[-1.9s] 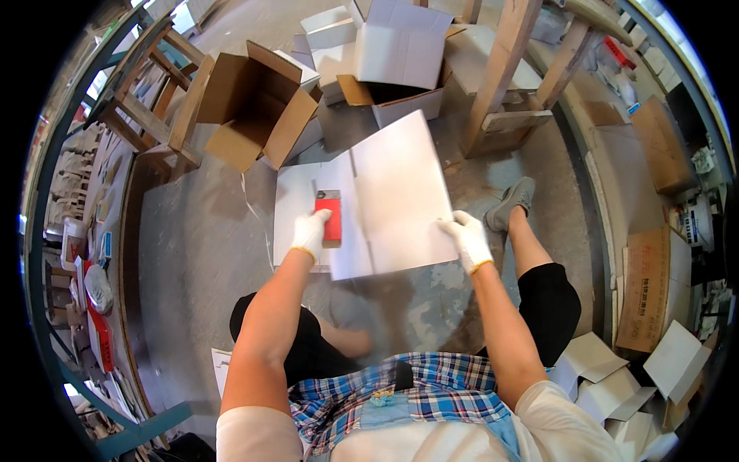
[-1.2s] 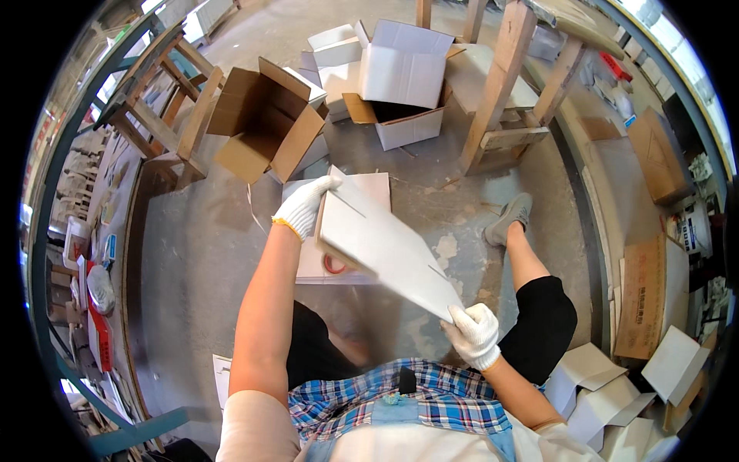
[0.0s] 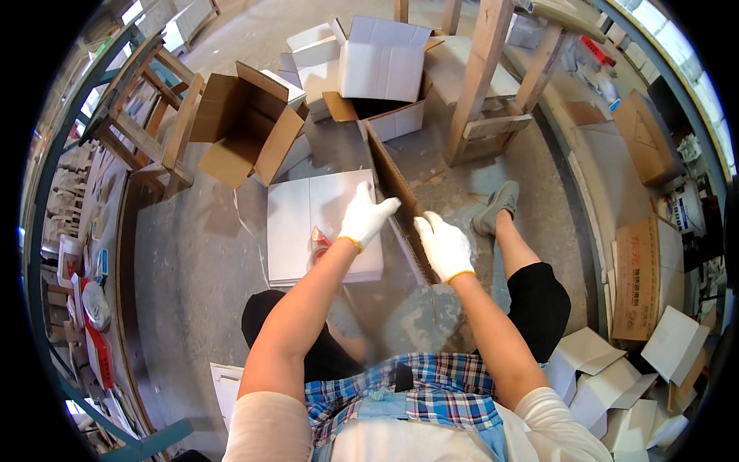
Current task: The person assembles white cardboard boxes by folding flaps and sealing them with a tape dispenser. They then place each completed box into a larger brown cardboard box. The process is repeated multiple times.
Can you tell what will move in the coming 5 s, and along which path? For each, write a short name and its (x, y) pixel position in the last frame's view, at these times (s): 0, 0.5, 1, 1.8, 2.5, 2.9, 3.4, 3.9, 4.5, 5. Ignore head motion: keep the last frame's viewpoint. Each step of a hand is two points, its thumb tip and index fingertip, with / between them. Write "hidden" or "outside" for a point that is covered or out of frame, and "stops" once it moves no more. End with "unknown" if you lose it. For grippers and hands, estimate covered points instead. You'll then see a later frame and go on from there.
white cardboard box: (401, 206) (442, 210) (462, 246) (466, 248) (462, 245) (469, 248) (466, 248) (465, 253) (457, 254) (459, 252)
left hand: (401, 201)/(380, 181) (383, 209)/(385, 173) (439, 274)/(433, 238) (460, 302)/(458, 268) (446, 263)/(436, 244) (459, 251)/(468, 204) (467, 246)/(473, 232) (470, 266)/(471, 232) (429, 226)/(412, 208) (383, 219)/(364, 219)
right hand: (430, 222)/(440, 216) (493, 216)/(504, 219) (487, 240)/(491, 238) (485, 232)/(484, 228) (479, 262)/(487, 250) (470, 268)/(480, 249) (468, 268)/(484, 248) (484, 261)/(492, 244) (474, 250)/(490, 230) (474, 248)/(486, 227)

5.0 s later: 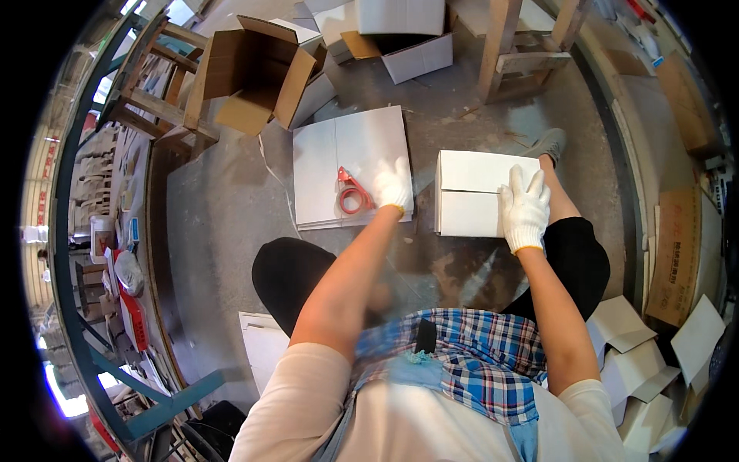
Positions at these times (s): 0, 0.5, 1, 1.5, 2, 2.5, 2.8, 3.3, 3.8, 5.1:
white cardboard box: (485, 194) (483, 197) (474, 184) (484, 187) (495, 190) (495, 190) (495, 190) (495, 190) (473, 191) (483, 186)
red tape dispenser: (352, 194) (344, 186) (434, 138) (477, 181) (473, 180) (479, 180) (505, 186) (523, 182) (528, 184) (376, 219)
left hand: (402, 160)/(382, 161) (359, 192)/(351, 192) (410, 119)/(414, 129) (454, 162)/(445, 174) (448, 165)/(442, 178) (456, 164)/(445, 175) (484, 169)/(461, 177) (504, 175)/(473, 177) (513, 172)/(478, 172) (374, 208)/(339, 217)
right hand: (501, 190)/(515, 167) (500, 192)/(514, 169) (492, 179)/(499, 160) (504, 170)/(510, 157) (496, 169)/(476, 170) (495, 168)/(479, 173) (527, 163)/(521, 167) (540, 160)/(536, 164) (511, 176)/(520, 179) (525, 164)/(523, 169)

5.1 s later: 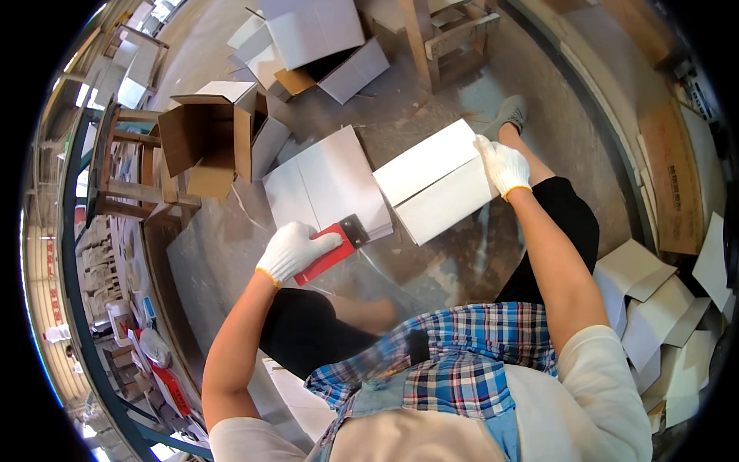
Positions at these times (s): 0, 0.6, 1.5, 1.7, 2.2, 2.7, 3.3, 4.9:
white cardboard box: (436, 181) (432, 184) (420, 189) (413, 194) (411, 191) (430, 185) (411, 167) (416, 169)
red tape dispenser: (333, 248) (360, 235) (371, 243) (360, 249) (309, 215) (316, 225) stops
left hand: (334, 237)/(310, 253) (377, 217)/(352, 229) (382, 212)/(384, 220) (372, 227)/(366, 232) (316, 218)/(315, 216) (405, 221)/(403, 224) (356, 157)/(377, 156) (368, 169)/(371, 171)
right hand: (478, 142)/(482, 148) (480, 141)/(488, 145) (384, 199)/(380, 166) (383, 200)/(378, 166) (382, 199)/(377, 170) (388, 189)/(384, 161) (498, 94)/(485, 108) (474, 157)/(471, 155)

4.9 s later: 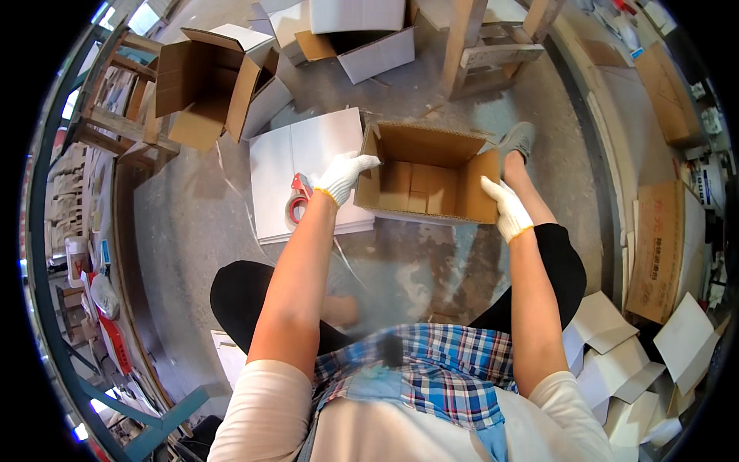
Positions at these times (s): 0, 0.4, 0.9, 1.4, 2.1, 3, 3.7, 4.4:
white cardboard box: (427, 176) (427, 176) (428, 173) (412, 179) (412, 175) (415, 184) (338, 104) outside
left hand: (374, 160)/(375, 163) (355, 158)/(363, 170) (352, 153)/(342, 166) (393, 163)/(359, 162) (379, 176)/(375, 172) (377, 188)/(379, 203) (277, 119)/(284, 120) (234, 128)/(242, 121)
right hand: (484, 179)/(478, 175) (494, 189)/(501, 188) (503, 181)/(503, 180) (439, 254)/(437, 261) (447, 155)/(455, 158) (462, 174)/(462, 190) (470, 119)/(465, 115) outside

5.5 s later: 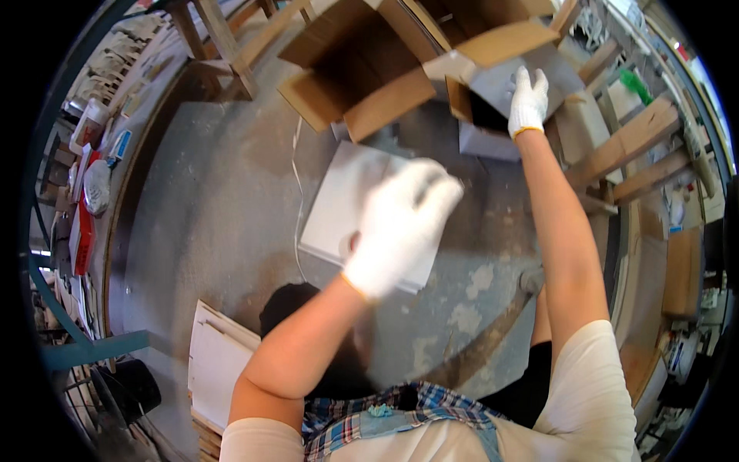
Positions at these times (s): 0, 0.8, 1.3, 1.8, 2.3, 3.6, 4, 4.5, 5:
red tape dispenser: (353, 244) (361, 238) (367, 234) (364, 234) (379, 235) stops
white cardboard box: (352, 206) (395, 222) (405, 218) (501, 253) (448, 260) (474, 263) (500, 295) (488, 306) (489, 302)
left hand: (449, 188)/(442, 178) (412, 162)/(412, 165) (382, 235)/(363, 234) (366, 231)/(359, 222) (453, 202)/(442, 208) (464, 233)/(446, 202) (476, 266)/(498, 236) (488, 279)/(493, 232) (507, 317)/(534, 283)
right hand: (522, 69)/(532, 70) (423, 232)/(423, 233) (446, 232)/(443, 227) (540, 280)/(539, 276) (467, 355)/(484, 341) (498, 319)/(506, 313) (563, 298)/(565, 302) (531, 304)/(535, 303) (507, 296)/(529, 292)

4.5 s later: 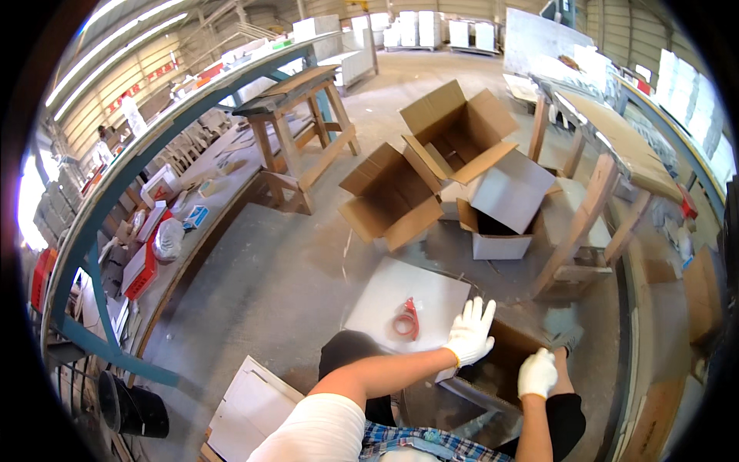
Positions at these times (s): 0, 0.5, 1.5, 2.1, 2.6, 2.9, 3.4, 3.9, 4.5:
left hand: (488, 336)/(486, 300) (504, 358)/(520, 326) (504, 386)/(527, 360) (499, 374)/(511, 361) (505, 337)/(496, 334) (495, 348)/(495, 337) (486, 373)/(494, 347) (468, 334)/(467, 329) (473, 342)/(460, 323)
right hand: (532, 357)/(536, 357) (510, 354)/(530, 350) (532, 357)/(528, 355) (488, 399)/(499, 400) (495, 371)/(513, 364) (503, 371)/(513, 369) (528, 369)/(543, 360) (521, 366)/(535, 353) (518, 366)/(538, 353)

